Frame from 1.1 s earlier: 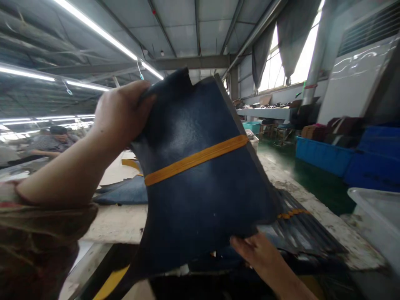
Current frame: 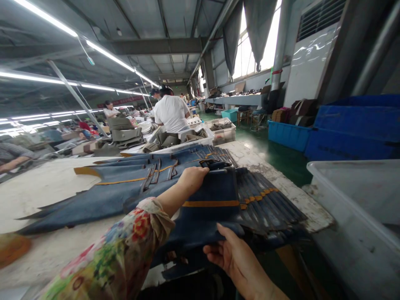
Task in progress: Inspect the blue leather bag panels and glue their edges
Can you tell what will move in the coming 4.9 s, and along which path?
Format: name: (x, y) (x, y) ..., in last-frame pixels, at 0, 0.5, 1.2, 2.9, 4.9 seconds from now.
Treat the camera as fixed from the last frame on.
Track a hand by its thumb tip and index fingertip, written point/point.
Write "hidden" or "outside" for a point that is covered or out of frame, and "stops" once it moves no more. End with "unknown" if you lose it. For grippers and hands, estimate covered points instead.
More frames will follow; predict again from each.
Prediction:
blue leather panel with yellow stripe: (205, 212) (212, 219) (209, 224) hidden hidden
blue leather panel with yellow stripe: (112, 192) (112, 192) (112, 192) (171, 217) (203, 227)
left hand: (201, 174)/(207, 173) (210, 200)/(215, 196) (168, 191)/(173, 181) (162, 131)/(178, 126) (226, 215)/(218, 202)
right hand: (216, 225)/(210, 231) (221, 226)/(207, 236) (215, 245)/(204, 274) (198, 259)/(182, 273) (207, 236)/(191, 258)

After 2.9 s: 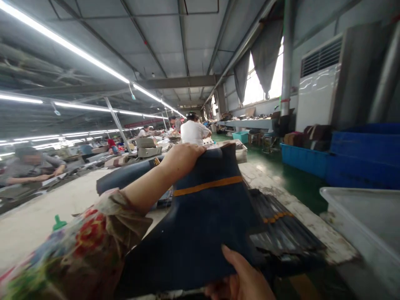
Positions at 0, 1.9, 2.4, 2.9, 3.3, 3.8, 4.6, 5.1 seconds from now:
blue leather panel with yellow stripe: (203, 212) (219, 237) (220, 232) (218, 233) (212, 244) (212, 244) (212, 244) hidden
blue leather panel with yellow stripe: hidden (153, 194) (153, 194) (153, 194) (153, 194) (147, 194) (182, 178) (207, 217)
left hand: (196, 154)/(205, 151) (240, 231)/(232, 220) unknown
right hand: (221, 246)/(207, 260) (223, 246)/(210, 262) (222, 244)/(209, 262) (224, 244)/(210, 265) (222, 247)/(208, 278) unknown

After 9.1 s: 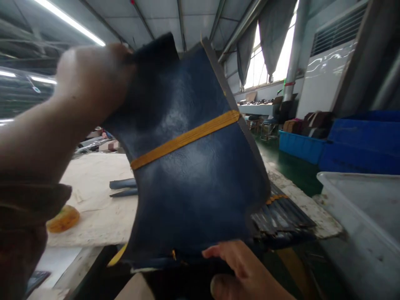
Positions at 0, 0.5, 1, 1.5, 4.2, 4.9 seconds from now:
blue leather panel with yellow stripe: (188, 158) (206, 214) (208, 218) (210, 220) hidden hidden
blue leather panel with yellow stripe: hidden hidden (171, 173) (171, 173) (192, 216) (199, 231)
left hand: (140, 78)/(133, 74) (191, 161)/(197, 159) (200, 187)/(204, 189) (206, 204)/(213, 197) (185, 168)/(188, 165) (195, 217)/(201, 212)
right hand: (210, 288)/(201, 242) (207, 235)/(197, 244) (204, 234)/(193, 239) (202, 242)/(188, 255) (186, 255)/(169, 272) (188, 250)/(173, 259)

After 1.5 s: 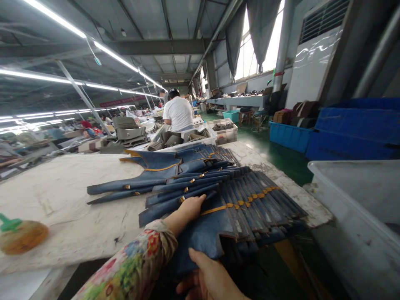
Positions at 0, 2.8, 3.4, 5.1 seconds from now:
blue leather panel with yellow stripe: (153, 174) (179, 222) (190, 234) (191, 238)
left hand: (198, 204)/(205, 195) (169, 168)/(173, 164) (186, 220)/(192, 214) (151, 188)/(156, 182)
right hand: (193, 249)/(176, 266) (170, 274)/(150, 298) (177, 261)/(158, 275) unknown

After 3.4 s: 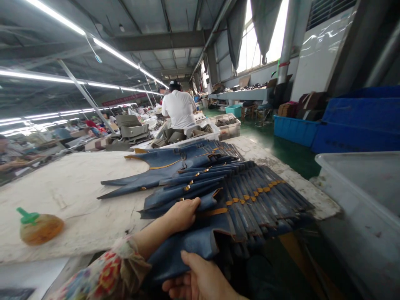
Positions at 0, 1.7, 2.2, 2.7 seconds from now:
blue leather panel with yellow stripe: (162, 171) (162, 171) (121, 133) (118, 167)
left hand: (192, 213)/(198, 208) (157, 183)/(161, 177) (91, 139)/(90, 139) unknown

